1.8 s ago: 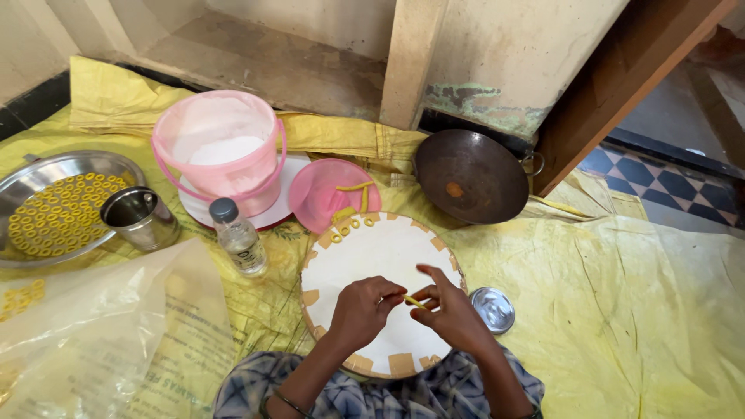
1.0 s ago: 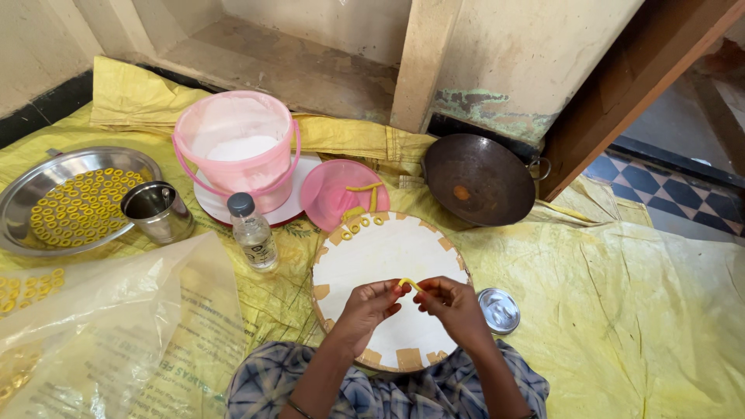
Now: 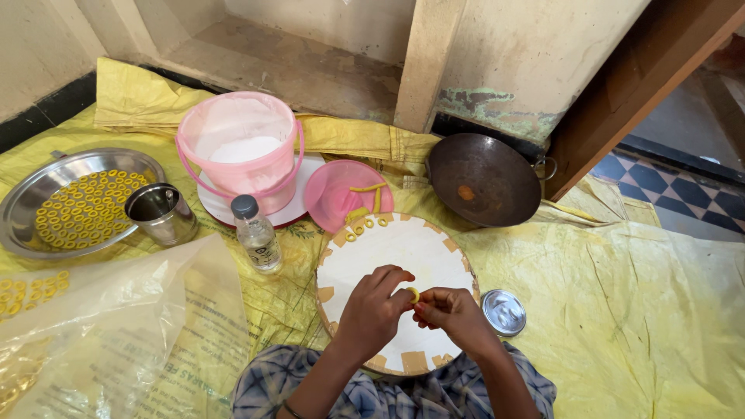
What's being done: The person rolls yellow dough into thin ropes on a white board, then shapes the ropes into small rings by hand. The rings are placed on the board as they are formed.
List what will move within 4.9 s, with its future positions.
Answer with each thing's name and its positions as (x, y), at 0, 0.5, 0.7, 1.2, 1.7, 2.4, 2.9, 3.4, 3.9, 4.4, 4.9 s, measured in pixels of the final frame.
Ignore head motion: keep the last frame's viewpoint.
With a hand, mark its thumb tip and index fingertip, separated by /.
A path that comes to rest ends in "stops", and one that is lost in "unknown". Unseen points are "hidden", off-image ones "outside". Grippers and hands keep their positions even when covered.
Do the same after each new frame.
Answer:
short yellow dough piece (ring): (413, 294) (395, 282) (397, 283) (395, 275) (395, 271) (394, 272) (393, 266) (366, 281) (383, 275) (398, 270) (393, 221)
tiny yellow dough scrap: hidden (429, 291) (421, 297) (418, 300) (418, 300) (418, 303) (417, 301) hidden hidden hidden (423, 316)
left hand: (407, 302)/(407, 300) (392, 284)/(399, 282) (392, 286)/(400, 284) (386, 279)/(397, 276) (397, 279)/(401, 278) (384, 267)/(397, 268) (392, 276)/(397, 265) (370, 284)/(373, 284) (386, 292)/(390, 284) (373, 282)/(375, 274) (364, 278)/(367, 271)
right hand: (419, 306)/(413, 307) (434, 290)/(427, 295) (427, 295)/(419, 299) (424, 297)/(416, 302) (424, 299)/(416, 304) (423, 301)/(416, 306) (422, 299)/(414, 304) (413, 304)/(405, 297) (386, 281)/(379, 277) (396, 266)/(393, 258) (406, 229)/(398, 200)

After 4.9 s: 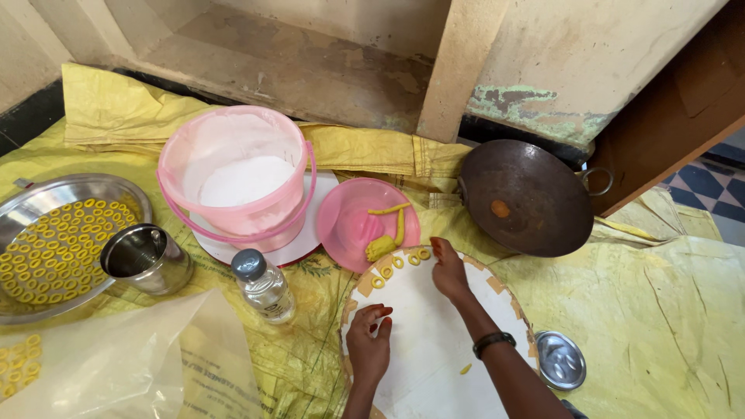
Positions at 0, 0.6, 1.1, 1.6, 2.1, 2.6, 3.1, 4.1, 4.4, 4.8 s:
yellow dough rope: (388, 209) (388, 209) (388, 209) (387, 214) (390, 208) (443, 316) (451, 337) (461, 307) (448, 355) (453, 331)
left hand: (389, 317)/(392, 307) (397, 312)/(396, 302) (411, 322)/(408, 311) (432, 330)/(427, 318) (433, 321)/(425, 309) (410, 325)/(410, 315) (409, 320)/(408, 307) (402, 326)/(400, 314) (400, 320)/(398, 312) (399, 320)/(398, 312)
right hand: (436, 257)/(424, 222) (459, 368)/(456, 357) (414, 264)/(410, 257) (398, 215)/(392, 210) (395, 212)/(399, 204) (458, 316)/(460, 310) (465, 374)/(467, 368) (436, 258)/(464, 235) (409, 357)/(435, 321) (414, 304)/(437, 274)

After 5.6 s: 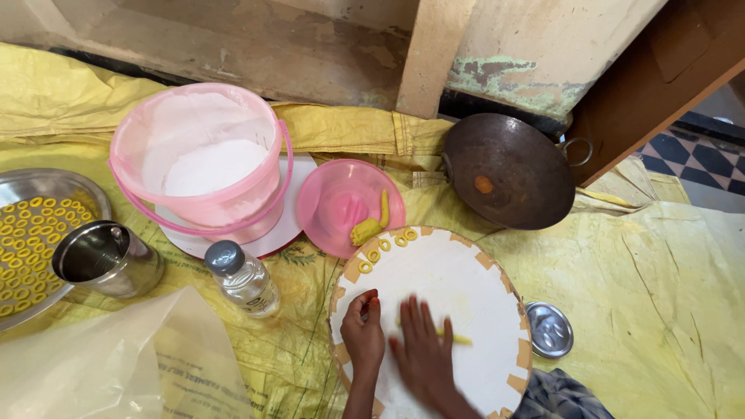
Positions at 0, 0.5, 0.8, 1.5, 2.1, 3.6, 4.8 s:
yellow dough rope: (436, 334) (438, 316) (434, 347) (432, 333) (426, 297) (430, 354) (431, 304)
right hand: (391, 337)/(405, 298) (394, 292)/(406, 258) (383, 368)/(394, 327) (384, 346)/(391, 306) (395, 250)/(397, 221) (432, 372)/(435, 330) (425, 270)/(431, 239)

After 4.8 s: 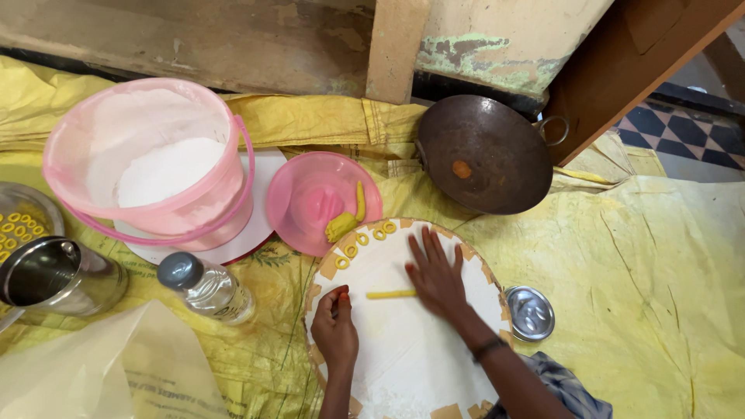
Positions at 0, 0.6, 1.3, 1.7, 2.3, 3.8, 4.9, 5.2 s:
yellow dough rope: (412, 293) (417, 336) (418, 273) (422, 328) (418, 276) (424, 324) (412, 290) (419, 323)
left hand: (343, 294)/(344, 287) (343, 292)/(344, 284) (342, 292)/(345, 285) (344, 288)/(347, 280) (346, 288)/(349, 281) (337, 281)/(341, 274) (327, 287)/(327, 279) (328, 286)/(326, 276)
right hand: (405, 260)/(409, 227) (421, 347)/(427, 307) (390, 227)/(402, 198) (396, 362)/(405, 318) (385, 242)/(407, 209) (371, 316)/(374, 278) (350, 243)/(363, 209) (356, 325)/(354, 286)

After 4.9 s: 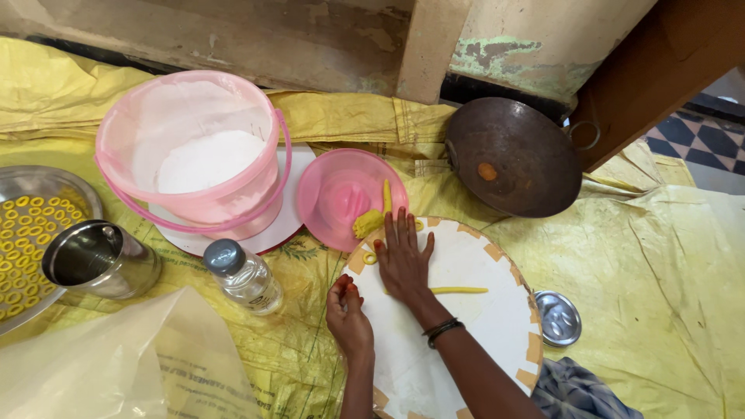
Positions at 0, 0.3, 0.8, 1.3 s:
yellow dough rope: (434, 290) (441, 324) (436, 303) (444, 319)
right hand: (373, 241)/(387, 207) (378, 323)/(377, 283) (372, 277)/(375, 242) (408, 312)/(412, 274)

